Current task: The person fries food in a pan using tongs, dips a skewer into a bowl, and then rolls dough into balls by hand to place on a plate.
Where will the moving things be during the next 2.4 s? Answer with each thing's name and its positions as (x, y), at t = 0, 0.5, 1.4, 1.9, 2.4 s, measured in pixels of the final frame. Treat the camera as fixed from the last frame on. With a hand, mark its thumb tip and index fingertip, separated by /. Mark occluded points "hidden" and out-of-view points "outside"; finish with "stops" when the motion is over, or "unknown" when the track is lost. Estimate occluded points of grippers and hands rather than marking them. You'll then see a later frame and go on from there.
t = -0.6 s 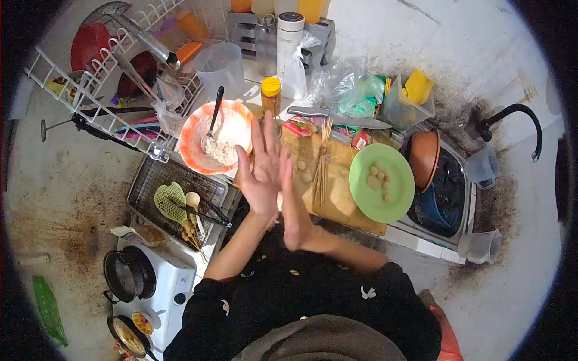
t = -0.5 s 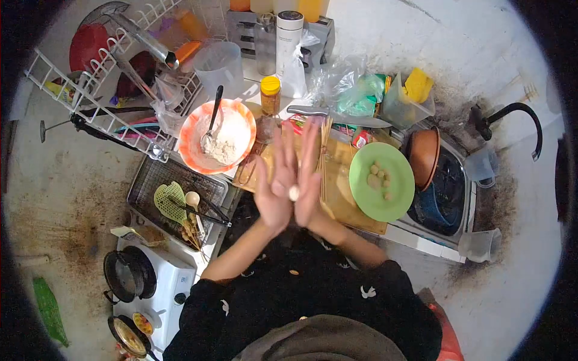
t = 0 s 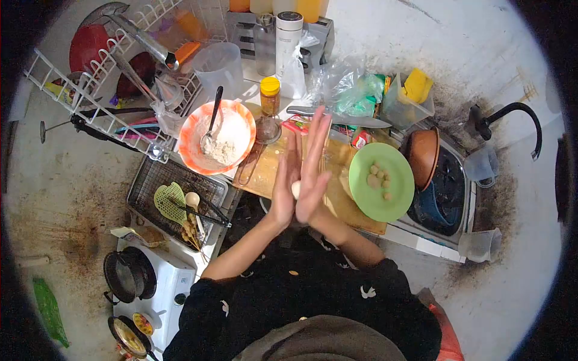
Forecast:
left hand: (279, 151)/(294, 134) (264, 145)/(275, 119) (268, 144)/(271, 116) (286, 168)/(303, 144) (270, 170)/(293, 150)
right hand: (311, 160)/(329, 116) (310, 219)/(309, 145) (306, 220)/(309, 154) (341, 184)/(331, 134) (286, 217)/(309, 149)

